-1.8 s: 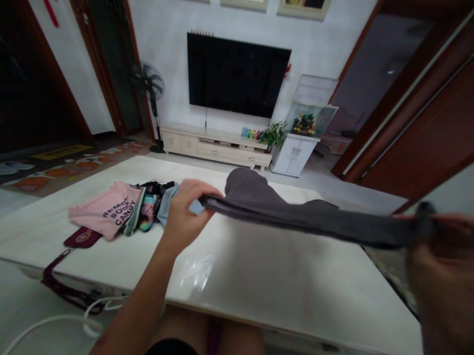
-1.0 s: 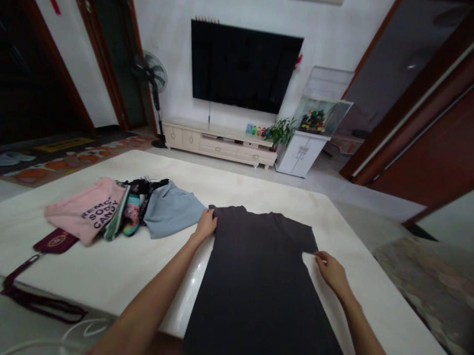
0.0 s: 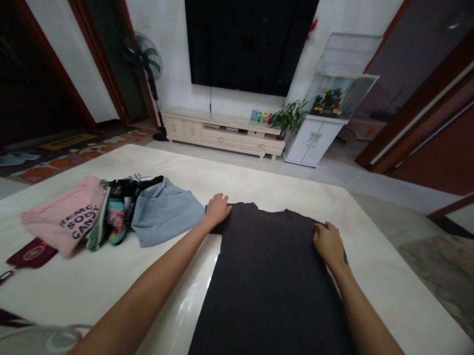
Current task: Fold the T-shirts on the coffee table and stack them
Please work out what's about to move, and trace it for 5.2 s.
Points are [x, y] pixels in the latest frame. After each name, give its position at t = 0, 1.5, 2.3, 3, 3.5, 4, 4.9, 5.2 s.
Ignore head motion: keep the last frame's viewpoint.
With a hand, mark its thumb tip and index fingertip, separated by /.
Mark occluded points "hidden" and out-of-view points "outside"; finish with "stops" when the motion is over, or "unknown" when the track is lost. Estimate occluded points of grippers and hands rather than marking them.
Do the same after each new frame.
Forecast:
dark gray T-shirt: [270, 276] [273, 278] [279, 288] [288, 288] [288, 285] [282, 284] [269, 280] [269, 279]
right hand: [316, 229]/[314, 224] outside/[196, 327] [227, 331]/[224, 338] [280, 345]/[267, 330] [245, 321]/[245, 294] unknown

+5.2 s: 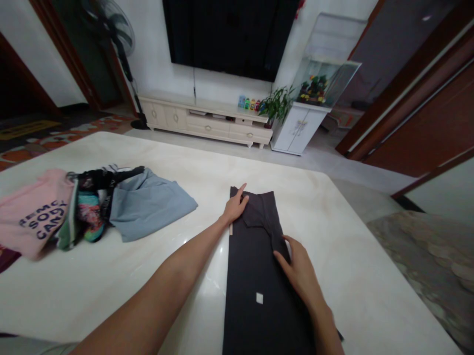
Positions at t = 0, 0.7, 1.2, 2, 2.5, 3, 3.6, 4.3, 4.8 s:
dark gray T-shirt: [256, 261] [260, 264] [259, 263] [260, 265] [256, 283] outside [252, 285] [257, 329] [252, 275]
left hand: [247, 196]/[245, 184] [246, 195]/[250, 193] [257, 206]/[259, 201] [275, 219]/[271, 203] outside/[251, 342] outside [234, 232]/[234, 226] [211, 256]/[225, 248] [184, 283]/[193, 268]
right hand: [276, 251]/[278, 238] [306, 324]/[298, 309] [289, 293]/[280, 276] [260, 345]/[280, 309] outside/[277, 324] outside [277, 244]/[278, 237] outside/[279, 321] [278, 246]/[281, 249]

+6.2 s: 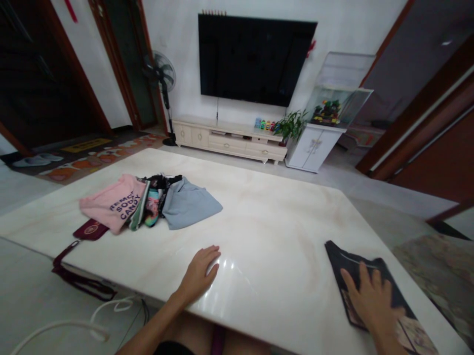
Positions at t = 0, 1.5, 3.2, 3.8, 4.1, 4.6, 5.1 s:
light blue T-shirt: [188, 204] [261, 264] [268, 287] [262, 237] [250, 259] [246, 267] [244, 261]
left hand: [216, 265]/[222, 255] [247, 304]/[256, 302] [191, 203]/[196, 198] [198, 270]/[211, 259] [214, 244]/[220, 240] [235, 217]/[232, 207] [233, 204]/[228, 195]
right hand: [343, 277]/[354, 264] [280, 301]/[282, 282] [355, 242]/[343, 236] [342, 322]/[341, 315] [308, 308]/[302, 303] [273, 225]/[275, 220] [286, 220]/[290, 218]

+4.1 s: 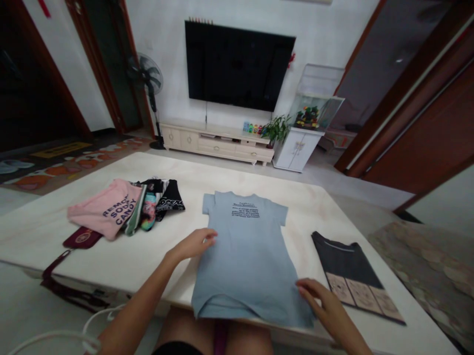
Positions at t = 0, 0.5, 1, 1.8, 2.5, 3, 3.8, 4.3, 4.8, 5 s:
light blue T-shirt: [246, 254] [242, 259] [240, 252] [236, 250] [241, 249] [242, 250] [241, 253] [241, 253] [239, 261] [237, 260]
left hand: [214, 241]/[218, 238] [230, 216]/[226, 206] [227, 204]/[222, 196] [226, 204]/[222, 195] [220, 250]/[220, 233] [197, 273]/[196, 257] [191, 288]/[186, 290] [191, 284]/[186, 292] [184, 300]/[177, 296] [187, 279]/[180, 281]
right hand: [300, 288]/[295, 286] [265, 221]/[266, 216] [277, 215]/[280, 214] [262, 223]/[268, 214] [273, 263]/[278, 249] [290, 291]/[290, 293] [298, 306]/[305, 304] [294, 303]/[301, 316] [300, 318]/[305, 322] [284, 302]/[284, 297]

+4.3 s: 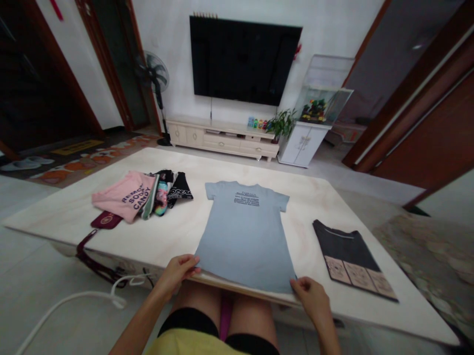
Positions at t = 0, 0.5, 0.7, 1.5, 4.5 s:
left hand: [202, 257]/[197, 265] [196, 271]/[189, 268] [198, 255]/[191, 258] [223, 188]/[221, 183] [246, 187]/[249, 187]
right hand: [293, 278]/[299, 289] [298, 290]/[303, 294] [285, 276]/[285, 274] [264, 204]/[268, 197] [273, 188]/[276, 189]

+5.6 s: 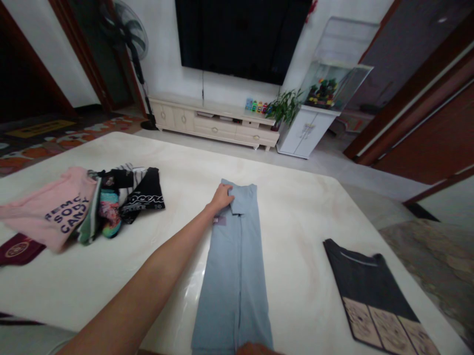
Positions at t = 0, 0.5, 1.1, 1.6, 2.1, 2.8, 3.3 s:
light blue T-shirt: [236, 261] [235, 254] [232, 261] [232, 268] [229, 310] [236, 252] [241, 241]
left hand: [231, 196]/[233, 187] [262, 205]/[256, 191] [245, 211]/[237, 198] outside/[213, 326] outside [223, 212]/[223, 211] [230, 202]/[232, 195]

